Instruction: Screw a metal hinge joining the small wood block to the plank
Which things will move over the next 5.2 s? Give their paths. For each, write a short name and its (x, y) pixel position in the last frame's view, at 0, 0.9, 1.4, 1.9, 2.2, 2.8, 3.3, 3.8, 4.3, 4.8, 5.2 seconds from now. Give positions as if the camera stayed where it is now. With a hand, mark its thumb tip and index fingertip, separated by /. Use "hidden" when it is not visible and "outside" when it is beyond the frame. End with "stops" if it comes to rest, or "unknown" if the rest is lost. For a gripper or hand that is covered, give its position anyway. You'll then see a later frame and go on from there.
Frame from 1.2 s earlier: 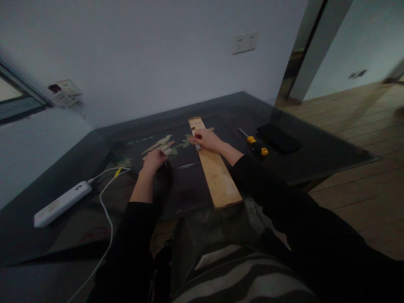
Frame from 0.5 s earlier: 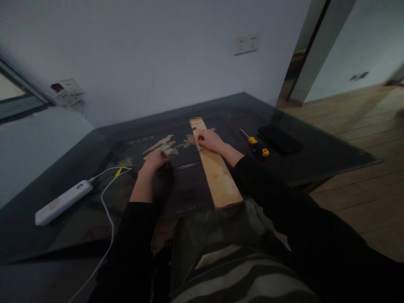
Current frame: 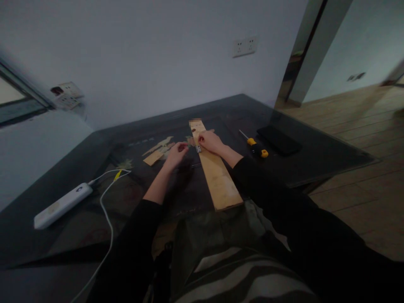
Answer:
left hand: (186, 148)/(188, 146) (194, 146)/(196, 150) (195, 147)/(194, 148) (198, 148)/(197, 148) (195, 147)/(196, 152) (198, 147)/(196, 153) (199, 147)/(196, 153) (199, 147)/(197, 153) (196, 146)/(196, 152) stops
right hand: (201, 141)/(199, 142) (194, 144)/(197, 143) stops

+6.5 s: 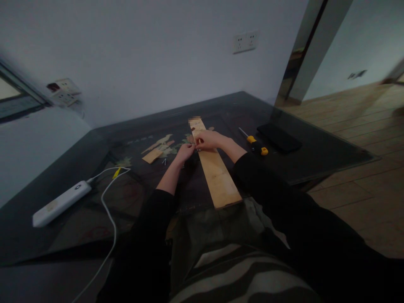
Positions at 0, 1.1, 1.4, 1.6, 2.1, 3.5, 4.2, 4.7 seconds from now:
right hand: (197, 148)/(198, 146) (196, 142)/(197, 143) (197, 141)/(198, 142) (197, 143)/(197, 144) (198, 143)/(197, 144) (197, 143)/(197, 143) (196, 141)/(196, 142) (198, 133)/(196, 132)

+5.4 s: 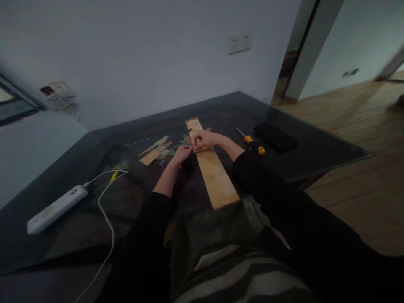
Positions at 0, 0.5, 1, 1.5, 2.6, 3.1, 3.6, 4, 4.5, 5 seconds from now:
long wooden plank: (210, 165) (210, 165) (210, 165) (210, 165) (210, 165) (210, 165) (210, 165) (210, 165) (202, 155) (191, 153)
small metal hinge: (194, 150) (195, 150) (195, 150) (194, 147) (143, 168) (141, 172) hidden hidden hidden hidden
left hand: (194, 147)/(192, 153) (194, 148)/(192, 153) (195, 146)/(192, 154) (191, 147)/(192, 151) (144, 168)/(141, 172) (139, 174)/(138, 172) (138, 166)/(141, 161) (148, 163)/(148, 159) stops
right hand: (195, 151)/(196, 148) (195, 152)/(195, 149) (193, 146)/(193, 145) (196, 142)/(196, 144) (162, 157)/(159, 158) (157, 158)/(156, 159) (180, 143)/(176, 143) (207, 199)/(205, 183) (205, 200)/(198, 189) (199, 198)/(194, 194)

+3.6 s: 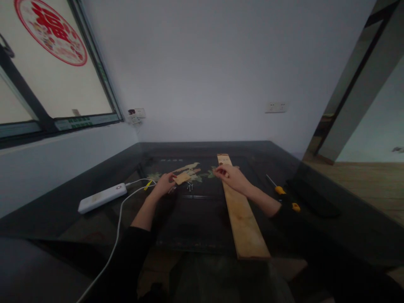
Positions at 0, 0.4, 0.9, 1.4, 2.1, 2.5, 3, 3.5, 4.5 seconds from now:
long wooden plank: (235, 197) (235, 197) (235, 193) (227, 188) (226, 189) (215, 182) (201, 172) stops
left hand: (174, 183)/(176, 179) (182, 183)/(182, 179) (182, 183)/(181, 179) (183, 183)/(182, 179) (181, 184)/(182, 179) (181, 183)/(181, 178) (182, 179)/(182, 176) (188, 181)/(188, 177) (189, 184)/(192, 178)
right hand: (219, 175)/(215, 174) (235, 241)/(233, 222) (233, 241)/(226, 226) (227, 236)/(222, 230) (232, 234)/(229, 215) (221, 221)/(218, 205) (201, 198)/(201, 188) (200, 194)/(200, 184) (201, 194)/(202, 186)

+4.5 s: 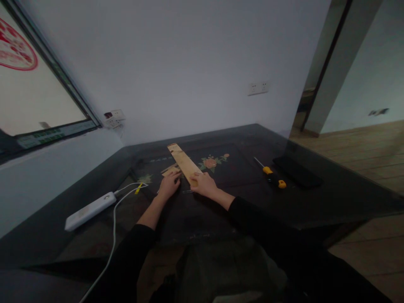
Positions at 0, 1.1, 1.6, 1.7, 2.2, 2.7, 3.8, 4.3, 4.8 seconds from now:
yellow and black screwdriver: (270, 174) (266, 171) (204, 166) (199, 165) (154, 166) (156, 172) stops
left hand: (179, 180)/(181, 174) (171, 174)/(171, 170) unknown
right hand: (191, 187)/(191, 180) (267, 180)/(261, 173) (210, 180)/(203, 162) (203, 180)/(197, 162) (209, 178)/(205, 167) (209, 181)/(204, 176) (210, 180)/(206, 177) (211, 179)/(207, 178) (221, 188)/(228, 189)

